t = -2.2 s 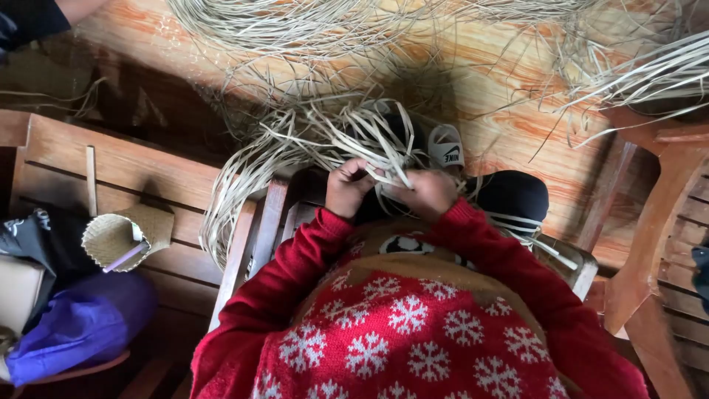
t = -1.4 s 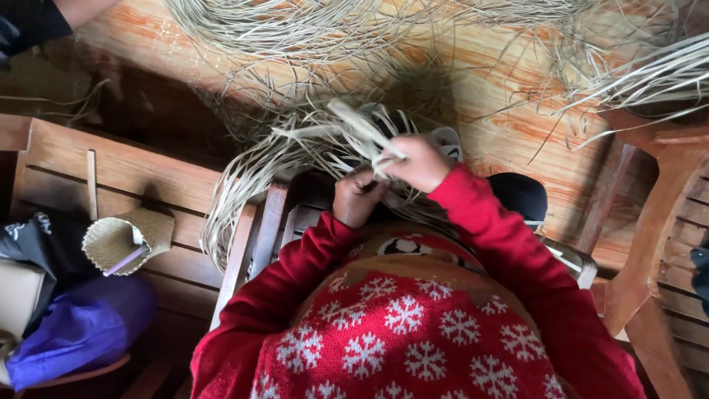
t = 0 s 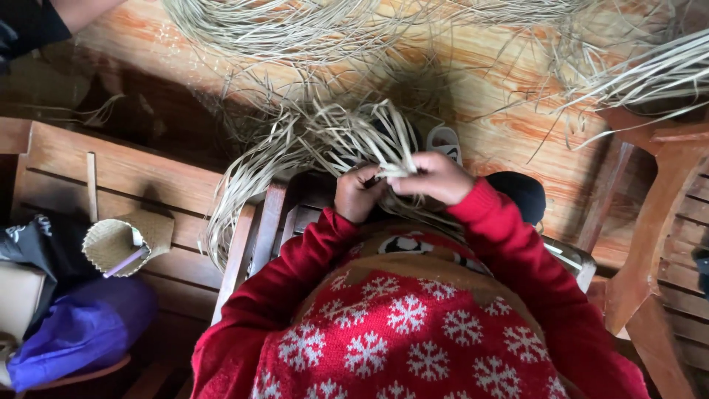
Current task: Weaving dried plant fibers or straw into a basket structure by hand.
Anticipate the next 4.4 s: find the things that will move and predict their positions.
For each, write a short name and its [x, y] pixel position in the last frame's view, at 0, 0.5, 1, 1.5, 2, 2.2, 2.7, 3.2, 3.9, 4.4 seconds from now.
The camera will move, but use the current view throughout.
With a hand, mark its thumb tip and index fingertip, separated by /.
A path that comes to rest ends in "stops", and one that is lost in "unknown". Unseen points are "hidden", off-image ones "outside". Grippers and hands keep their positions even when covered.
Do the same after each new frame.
left hand: [395, 179]/[394, 172] [385, 176]/[383, 168] [384, 178]/[385, 173] [383, 179]/[386, 166] [398, 180]/[394, 186] [391, 178]/[387, 181] [390, 175]/[388, 177] [379, 178]/[380, 174] [381, 165]/[376, 167] [142, 1]/[174, 17]
right hand: [389, 189]/[396, 185] [394, 180]/[402, 173] [397, 189]/[405, 184] [387, 189]/[398, 185] [388, 157]/[400, 142] [384, 159]/[398, 158] [389, 162]/[400, 154] [386, 203]/[407, 196] [399, 212]/[397, 210] [401, 229]/[401, 221]

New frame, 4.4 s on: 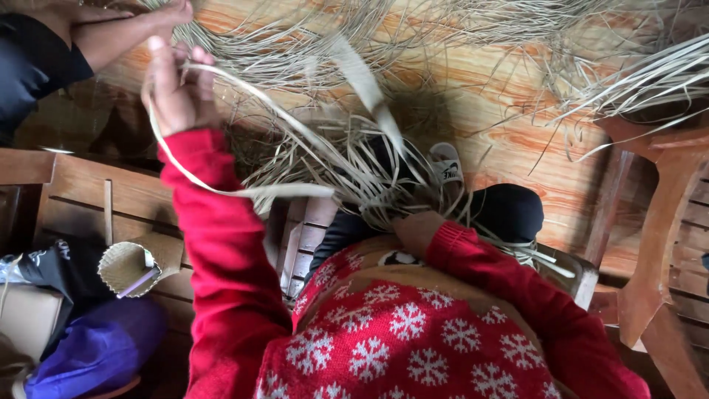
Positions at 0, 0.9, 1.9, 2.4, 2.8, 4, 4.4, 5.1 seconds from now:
left hand: [154, 43]/[182, 54] [307, 212]/[302, 204] [369, 210]/[352, 189] [390, 194]/[384, 181] [381, 194]/[376, 179] [392, 189]/[389, 179] [396, 195]/[391, 187] [395, 191]/[389, 186]
right hand: [399, 241]/[399, 233] [403, 232]/[402, 228] [401, 236]/[398, 229] [411, 240]/[403, 228] [553, 247]/[576, 279] [383, 172]/[377, 168] [374, 163]/[387, 167] [346, 166]/[345, 136]

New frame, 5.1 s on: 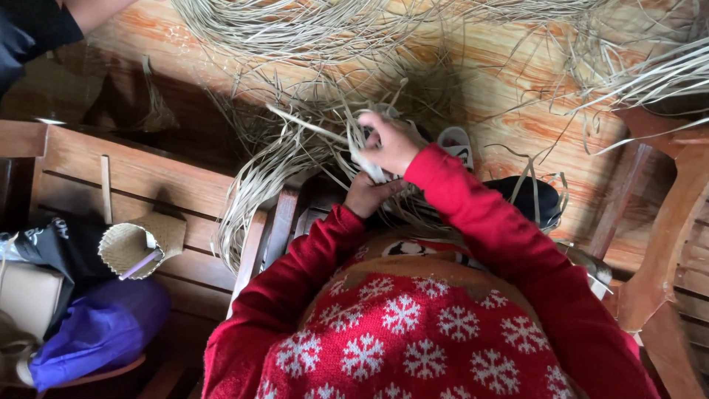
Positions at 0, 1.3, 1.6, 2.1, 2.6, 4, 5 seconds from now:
left hand: [409, 183]/[403, 177] [400, 181]/[397, 164] [385, 190]/[385, 172] [389, 188]/[386, 170] [394, 179]/[390, 169] [395, 179]/[398, 186] [407, 198]/[403, 182]
right hand: [360, 155]/[360, 122] [410, 166]/[414, 167] [381, 161]/[387, 160] [379, 146]/[377, 143] [412, 179]/[408, 170] [384, 192]/[390, 178] [398, 187]/[405, 186]

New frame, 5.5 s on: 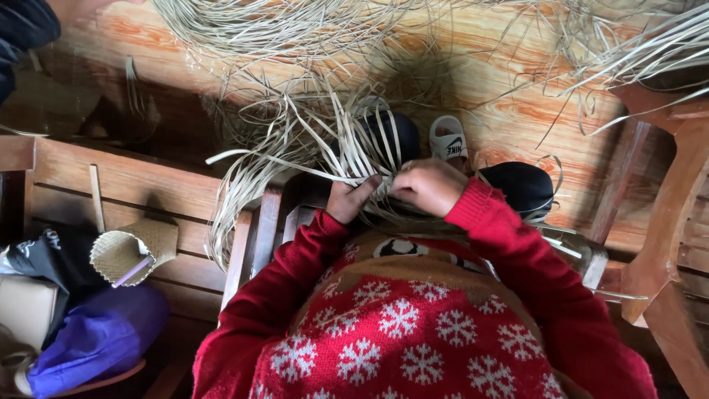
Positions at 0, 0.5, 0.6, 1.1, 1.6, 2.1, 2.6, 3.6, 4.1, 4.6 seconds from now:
left hand: [381, 178]/[378, 165] [383, 183]/[382, 176] [387, 183]/[381, 183] [371, 203]/[354, 186] [382, 195]/[378, 191] [386, 182]/[383, 177] [395, 174]/[385, 173] [368, 180]/[368, 179] [362, 192]/[363, 183] [365, 193]/[365, 184]
right hand: [397, 194]/[399, 196] [391, 183]/[394, 181] [394, 185]/[398, 184] [393, 186]/[397, 187] [374, 188]/[379, 180] [376, 174]/[381, 165] [395, 163]/[396, 160] [384, 176]/[383, 166] [378, 186]/[383, 183] [378, 177]/[384, 174]

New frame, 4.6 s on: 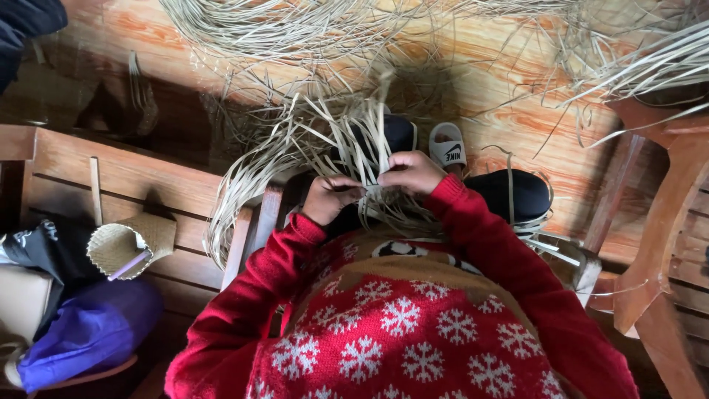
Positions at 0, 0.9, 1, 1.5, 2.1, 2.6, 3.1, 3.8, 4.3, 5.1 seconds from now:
partly woven straw piece with loose strands: [372, 190] [375, 185] [378, 186] [378, 172] [380, 174] [385, 179] stops
left hand: [366, 194]/[366, 185] [373, 190]/[369, 195] [375, 189]/[365, 202] [373, 172]/[369, 184] [385, 178]/[383, 186] [375, 173]/[375, 180] [383, 176]/[385, 169] [384, 173]/[384, 164] [388, 171]/[389, 172] [392, 179]/[390, 172]
right hand: [379, 179]/[384, 176] [377, 178]/[382, 177] [385, 164]/[385, 155] [393, 161]/[392, 146] [380, 169]/[377, 160] [387, 191]/[392, 190] [391, 189]/[403, 191] [388, 195]/[400, 189] [384, 192]/[383, 185] [388, 170]/[384, 168]

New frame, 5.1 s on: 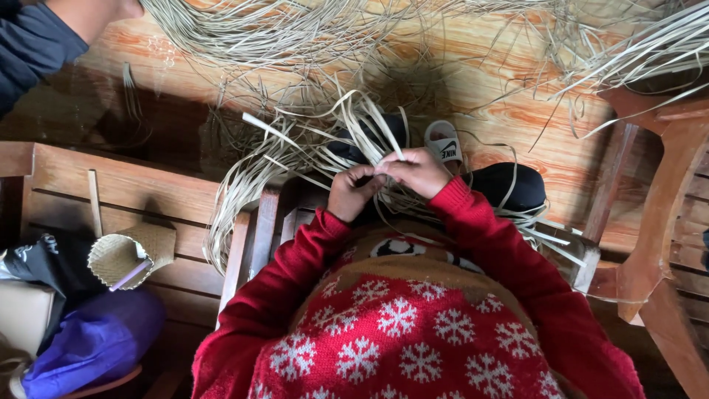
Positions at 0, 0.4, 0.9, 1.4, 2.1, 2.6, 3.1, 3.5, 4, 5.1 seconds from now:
left hand: [387, 176]/[385, 170] [384, 181]/[384, 180] [374, 178]/[376, 178] [382, 178]/[383, 171] [387, 185]/[388, 182] [386, 181]/[383, 178] [388, 183]/[385, 175] [384, 177]/[385, 177] [383, 190]/[385, 180] [397, 190]/[393, 186]
right hand: [383, 168]/[379, 166] [383, 168]/[389, 164] [375, 200]/[391, 195] [379, 193]/[409, 200] [382, 172]/[386, 170] [387, 183]/[386, 176] [387, 165]/[396, 164] [379, 166]/[386, 165] [380, 205]/[395, 197] [388, 179]/[391, 178]

